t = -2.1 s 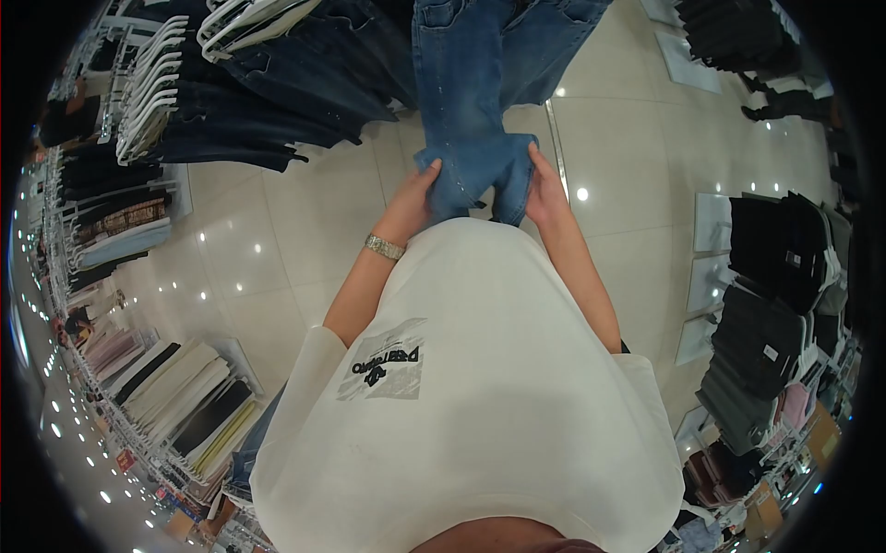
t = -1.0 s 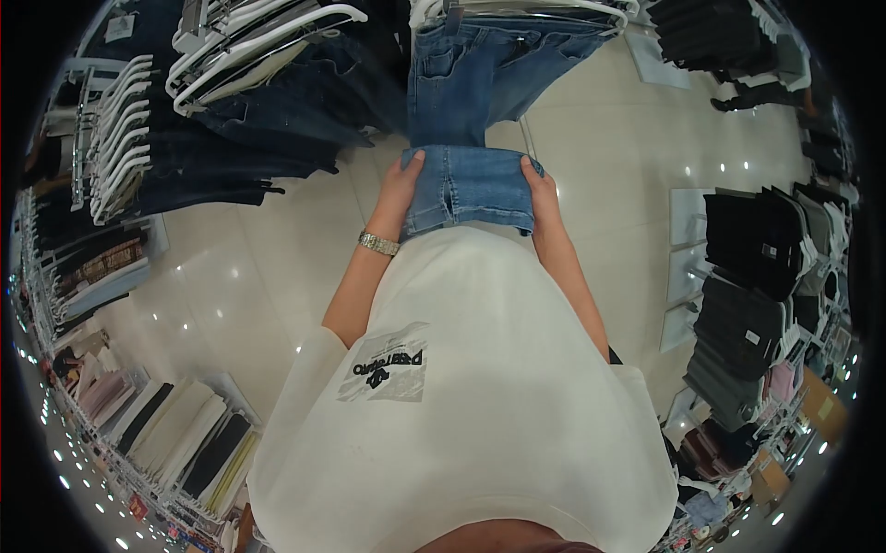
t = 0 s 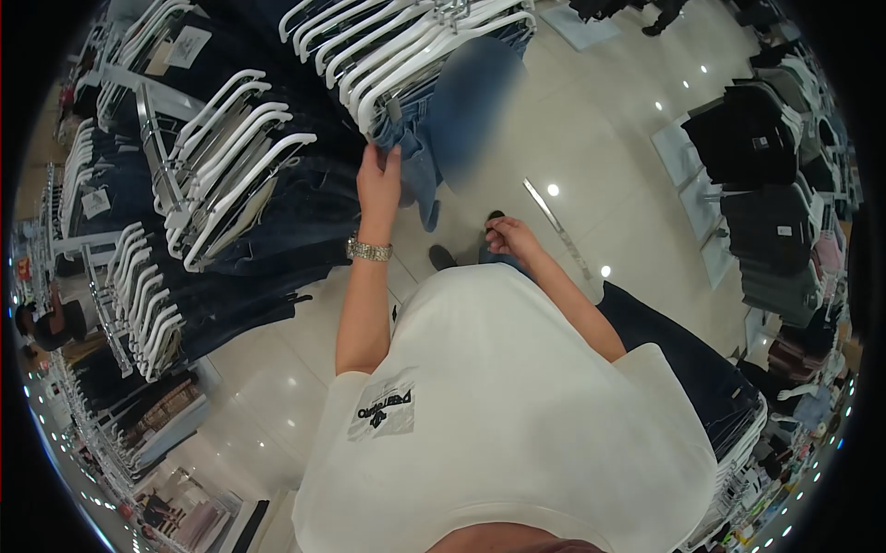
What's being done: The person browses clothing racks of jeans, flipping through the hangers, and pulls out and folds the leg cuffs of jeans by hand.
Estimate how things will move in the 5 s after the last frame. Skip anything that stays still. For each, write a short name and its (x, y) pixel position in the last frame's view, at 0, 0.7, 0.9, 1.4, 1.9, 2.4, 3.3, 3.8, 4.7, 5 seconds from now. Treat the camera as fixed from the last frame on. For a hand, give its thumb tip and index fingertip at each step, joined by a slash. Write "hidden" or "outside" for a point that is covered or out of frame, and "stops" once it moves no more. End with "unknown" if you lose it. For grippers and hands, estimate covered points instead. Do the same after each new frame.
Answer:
medium-blue jeans on a white hanger: (436, 127) (441, 124) (449, 121) (447, 131) (461, 126) (455, 126) (458, 135) stops
left hand: (395, 148)/(382, 143) (394, 146)/(377, 137) (406, 144)/(395, 133) (418, 142)/(410, 142) (422, 142)/(410, 140) (398, 147)/(396, 162) (394, 191)/(377, 193) (424, 371)/(428, 369) (398, 385)/(401, 382) (341, 391)/(346, 387)
right hand: (494, 223)/(487, 226) (503, 176)/(494, 180) (514, 143)/(505, 146) (499, 88)/(495, 84) (526, 82)/(522, 79) (505, 74)/(501, 71) (521, 159)/(520, 159) (512, 225)/(513, 225) (337, 206)/(336, 203) (302, 267)/(306, 266)

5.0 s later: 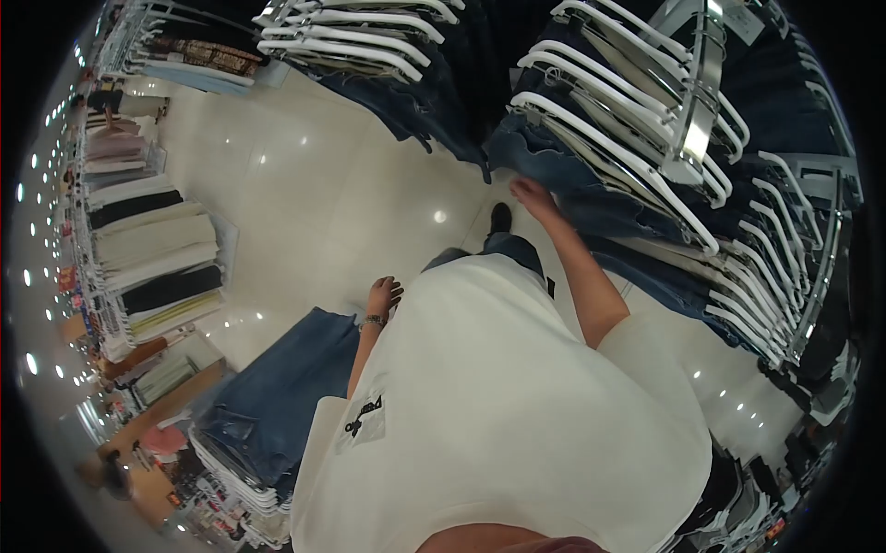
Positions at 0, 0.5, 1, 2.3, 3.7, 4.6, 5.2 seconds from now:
dark indigo jeans on a white hanger: (381, 104) (376, 111) (385, 119) (372, 127) (388, 101) stops
faded dark-blue jeans on a white hanger: hidden hidden (427, 104) (411, 151) (405, 194) (408, 192) (408, 216)
left hand: (391, 277)/(394, 275) (383, 190)/(383, 184) (372, 170)/(377, 164) (316, 190)/(320, 188) (376, 219)/(394, 217) (373, 283)/(382, 279) (372, 261)/(387, 264)
right hand: (511, 185)/(510, 184) (403, 144)/(414, 136) (406, 157)/(417, 141) (410, 187)/(417, 180) (441, 224)/(436, 216) (407, 271)/(422, 268) (403, 285)/(411, 277)

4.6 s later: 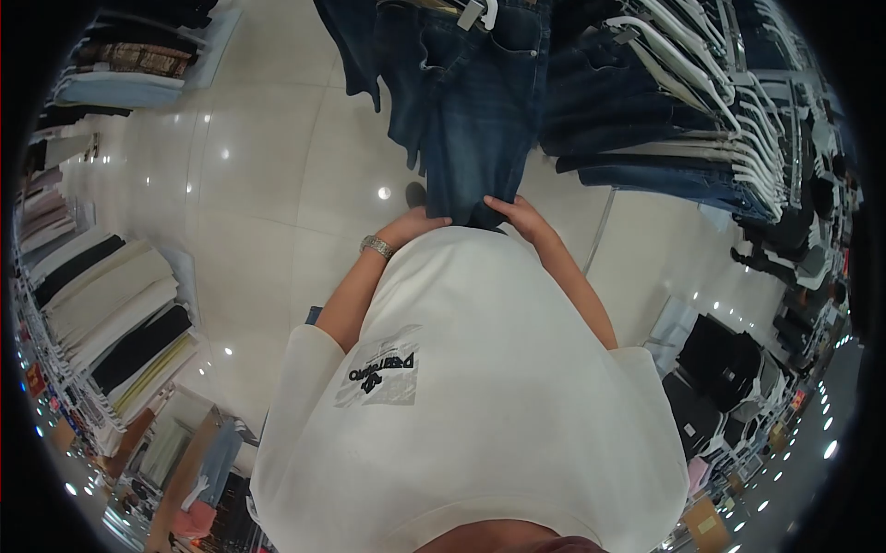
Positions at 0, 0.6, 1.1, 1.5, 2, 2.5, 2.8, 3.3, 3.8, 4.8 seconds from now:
faded dark-blue jeans on a white hanger: (478, 111) (491, 131) (513, 195) (516, 189) (509, 196) (512, 200) (509, 199) (507, 195) (533, 209) (522, 219)
left hand: (451, 219)/(447, 219) (443, 195)/(447, 201) (475, 267)/(473, 268) (487, 296)/(480, 290) (462, 267)/(469, 265) (459, 279)/(470, 271) (452, 268)/(461, 259) (443, 259)/(451, 249) (516, 308)/(511, 274) (510, 286)/(506, 280)
right hand: (488, 196)/(487, 197) (501, 206)/(489, 204) (552, 236)/(535, 235) (522, 283)/(511, 280) (533, 274)/(515, 269) (541, 252)/(526, 251) (528, 273)/(513, 261) (542, 261)/(528, 254) (547, 262)/(533, 259) (526, 282)/(525, 265)

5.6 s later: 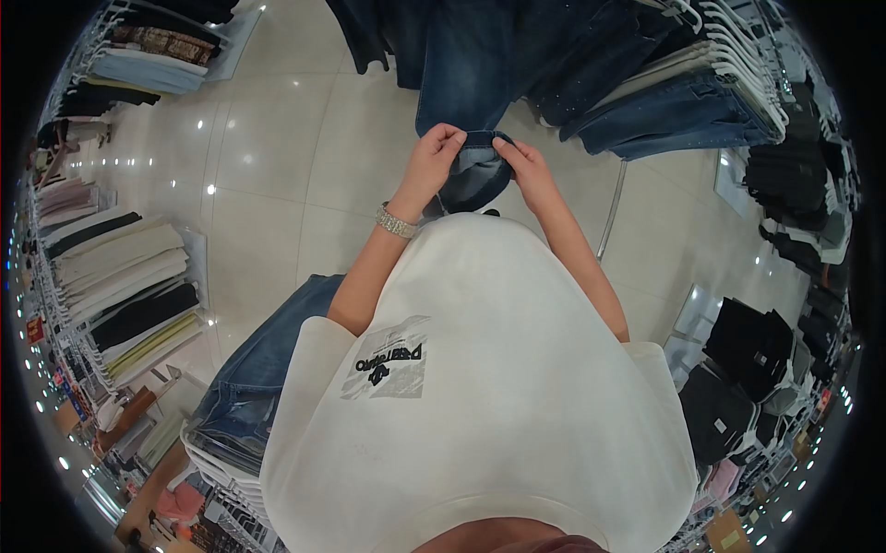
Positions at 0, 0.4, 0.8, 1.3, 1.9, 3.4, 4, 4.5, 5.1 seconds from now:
dark indigo jeans on a white hanger: (367, 30) (367, 30) (367, 30) (367, 30) (367, 30) (367, 30) (367, 30) (367, 30) outside
faded dark-blue jeans on a white hanger: (468, 66) (472, 65) (477, 65) (473, 71) (468, 75) (457, 78) (474, 51) outside outside
left hand: (463, 136)/(464, 141) (472, 152)/(468, 147) (423, 172)/(426, 160) (440, 177)/(448, 159) (444, 184)/(451, 167) (414, 193)/(415, 199) (396, 172)/(397, 175) (402, 73)/(404, 74) (409, 38)/(405, 38)
right hand: (499, 140)/(485, 149) (513, 129)/(499, 135) (518, 157)/(506, 150) (516, 197)/(510, 190) (526, 196)/(518, 186) (491, 207)/(490, 203) (503, 174)/(499, 175) (495, 47)/(489, 53) outside

